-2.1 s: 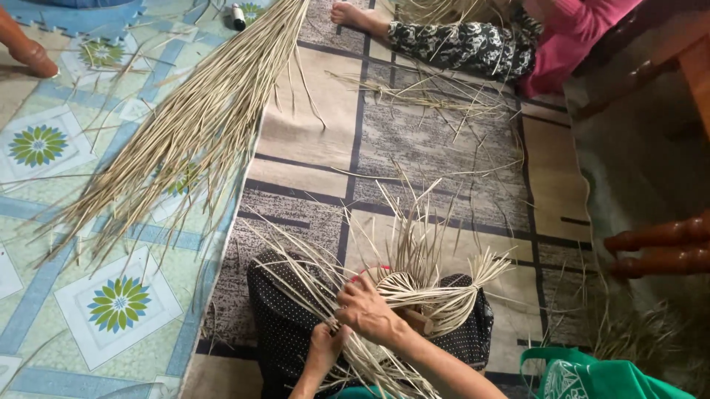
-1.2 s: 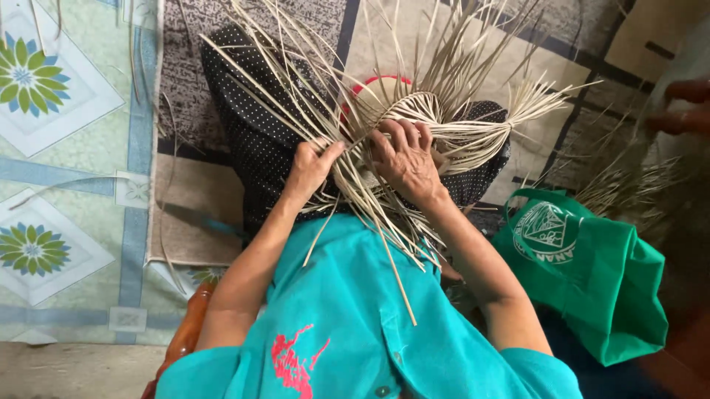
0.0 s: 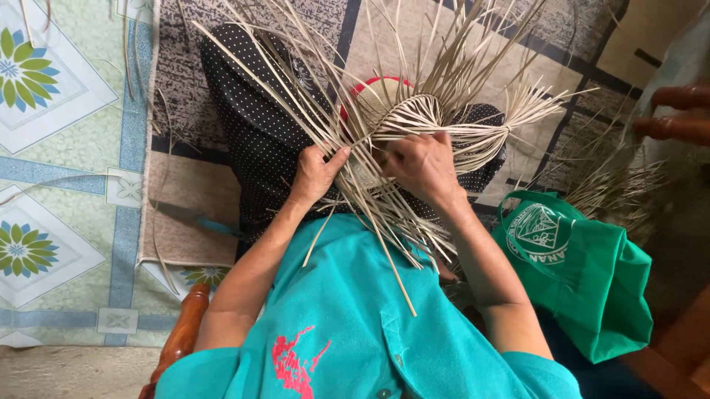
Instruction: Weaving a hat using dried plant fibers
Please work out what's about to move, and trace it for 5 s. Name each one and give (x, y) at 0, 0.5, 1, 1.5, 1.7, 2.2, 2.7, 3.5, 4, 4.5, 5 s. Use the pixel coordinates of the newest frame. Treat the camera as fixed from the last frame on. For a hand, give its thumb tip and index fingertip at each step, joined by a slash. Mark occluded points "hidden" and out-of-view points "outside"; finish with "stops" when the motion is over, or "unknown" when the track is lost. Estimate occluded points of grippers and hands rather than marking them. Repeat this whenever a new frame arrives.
left hand: (349, 150)/(348, 152) (348, 153)/(348, 150) (344, 155)/(346, 150) (344, 153)/(345, 158) (345, 149)/(347, 154) (353, 155)/(343, 157) (349, 150)/(349, 151) (356, 151)/(352, 149) (361, 143)/(355, 142) stops
right hand: (386, 154)/(392, 155) (371, 143)/(374, 142) (548, 80)/(552, 92) (356, 143)/(357, 139) (354, 157)/(351, 157) (341, 138)/(340, 135) (369, 136)/(349, 124) (354, 138)/(357, 142) (368, 158)/(371, 147) (366, 132)/(368, 123) (363, 132)/(372, 128)

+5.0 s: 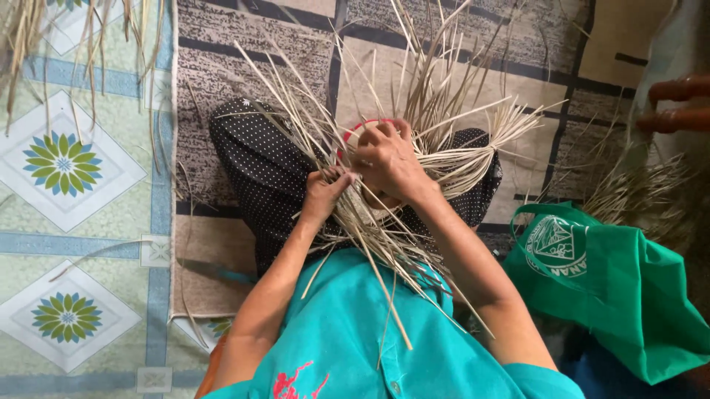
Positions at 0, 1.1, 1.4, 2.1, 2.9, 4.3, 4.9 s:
partly woven straw hat on a wooden form: (375, 168) (376, 148) (386, 155) (382, 157) (383, 157) (374, 159) (371, 139)
left hand: (354, 176)/(351, 180) (354, 155)/(344, 153) (358, 154)/(356, 154) (363, 148)/(349, 160) (358, 146)/(354, 160) (347, 145)/(338, 161) (321, 146)/(325, 151)
right hand: (353, 169)/(360, 165) (355, 147)/(357, 138) (358, 134)/(365, 131) (377, 168)/(380, 156) (365, 122)/(367, 123) (379, 227)/(365, 213) (511, 184)/(507, 169)

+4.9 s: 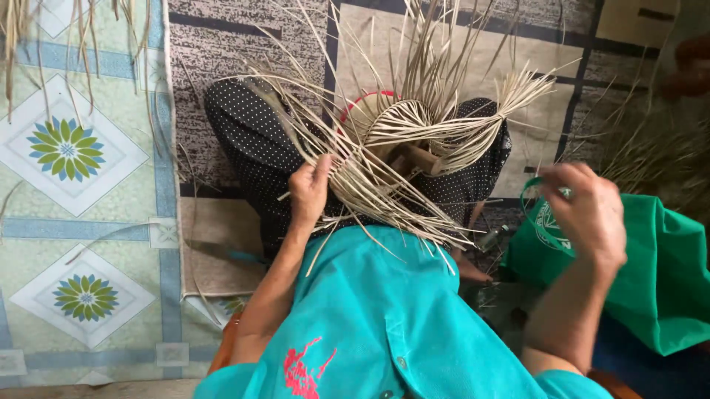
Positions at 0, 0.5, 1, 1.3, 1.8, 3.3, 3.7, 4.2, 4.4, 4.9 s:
partly woven straw hat on a wooden form: (379, 150) (381, 159) (387, 160) (389, 160) (391, 159) (360, 173) (375, 161) (402, 180) (399, 174) (373, 164)
left hand: (327, 159)/(332, 163) (272, 223)/(273, 204) (384, 205)/(373, 165) (386, 206)/(371, 167) (362, 167)/(358, 165) (326, 196)/(329, 192) (327, 198)/(328, 196) (326, 200)/(330, 193) (342, 215)/(342, 204) (323, 207)/(334, 207)
right hand: (535, 193)/(529, 177) (366, 155)/(371, 152) (368, 153)/(371, 147) (365, 169)/(369, 163) (341, 202)/(335, 194) (325, 130)/(320, 134) (348, 177)/(340, 169) (343, 198)/(344, 204) (344, 198)/(344, 203) (327, 190)/(323, 183)

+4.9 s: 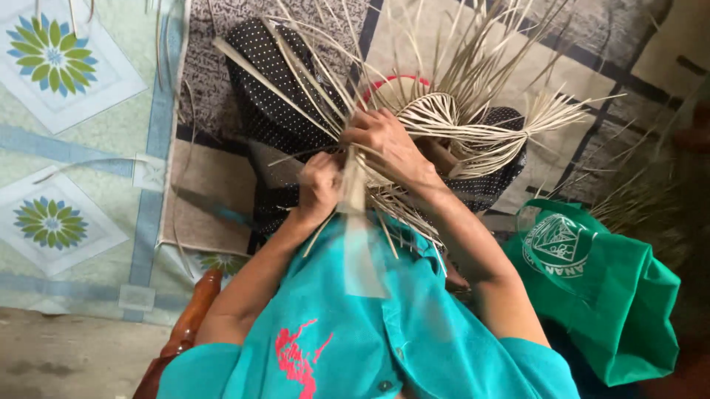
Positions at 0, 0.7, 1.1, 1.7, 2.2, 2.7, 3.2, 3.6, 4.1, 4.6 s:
left hand: (334, 167)/(345, 170) (354, 158)/(352, 159) (352, 154)/(354, 157) (355, 154)/(354, 156) (356, 150)/(356, 149) (352, 147)/(353, 148) (360, 149)/(356, 150) (358, 148)/(358, 148) (364, 143)/(363, 145) (371, 145)/(363, 143)
right hand: (346, 151)/(343, 142) (351, 146)/(352, 149) (368, 149)/(365, 152) (363, 143)/(364, 143) (366, 139)/(364, 134) (360, 147)/(372, 143) (356, 132)/(354, 124) (368, 145)/(373, 141) (369, 143)/(380, 143) (371, 133)/(375, 125)

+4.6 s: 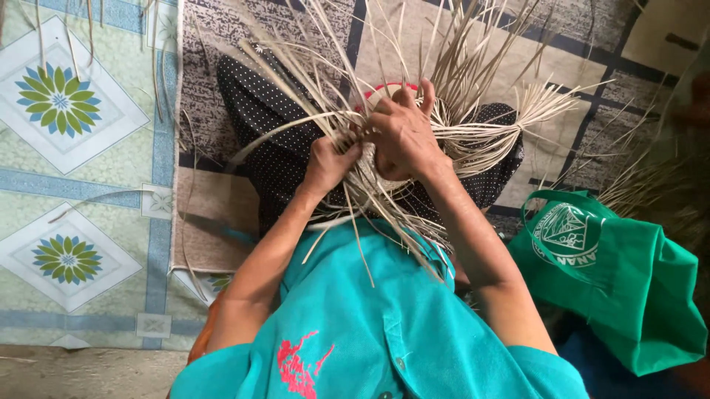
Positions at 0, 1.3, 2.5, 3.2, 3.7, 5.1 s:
left hand: (367, 147)/(360, 145) (373, 136)/(370, 134) (372, 137)/(369, 135) (373, 135)/(366, 133) (374, 131)/(368, 133) (382, 128)/(371, 128)
right hand: (367, 135)/(370, 126) (386, 151)/(389, 140) (384, 164)/(379, 149) (375, 126)/(383, 114) (388, 145)/(397, 139) (478, 8)/outside

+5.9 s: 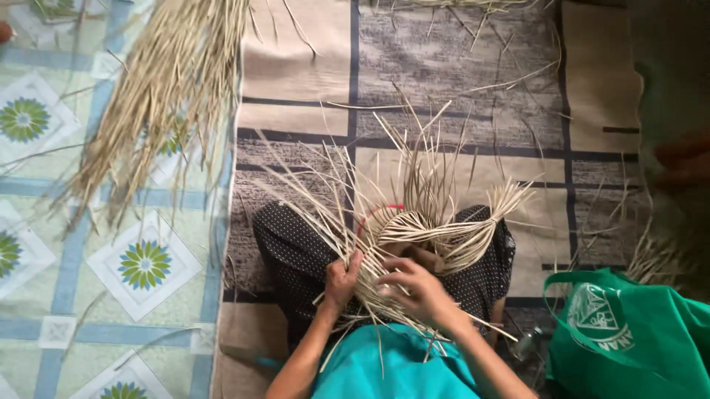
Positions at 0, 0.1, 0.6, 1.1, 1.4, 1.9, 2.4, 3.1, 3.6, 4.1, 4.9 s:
partly woven straw hat on a wooden form: (390, 253) (396, 251) (395, 258) (395, 260) (396, 255) (395, 256) (381, 251) (381, 261) (386, 255) (373, 252) (379, 252)
left hand: (358, 255)/(360, 273) (340, 249)/(353, 259) (348, 281)/(350, 280) (218, 257)/(224, 253) (360, 267)/(342, 285) (367, 277)/(359, 291) (349, 272)/(339, 285) (368, 295)/(365, 277) (376, 296)/(367, 260) (381, 292)/(367, 258) (349, 268)/(343, 273)
right hand: (381, 303)/(377, 287) (357, 319)/(361, 313) (367, 335)/(373, 327) (527, 289)/(532, 295) (424, 252)/(439, 259) (419, 266)/(426, 248) (426, 267)/(441, 251) (366, 248)/(371, 247) (365, 243)/(371, 243) (309, 321)/(311, 318) (362, 248)/(364, 242)

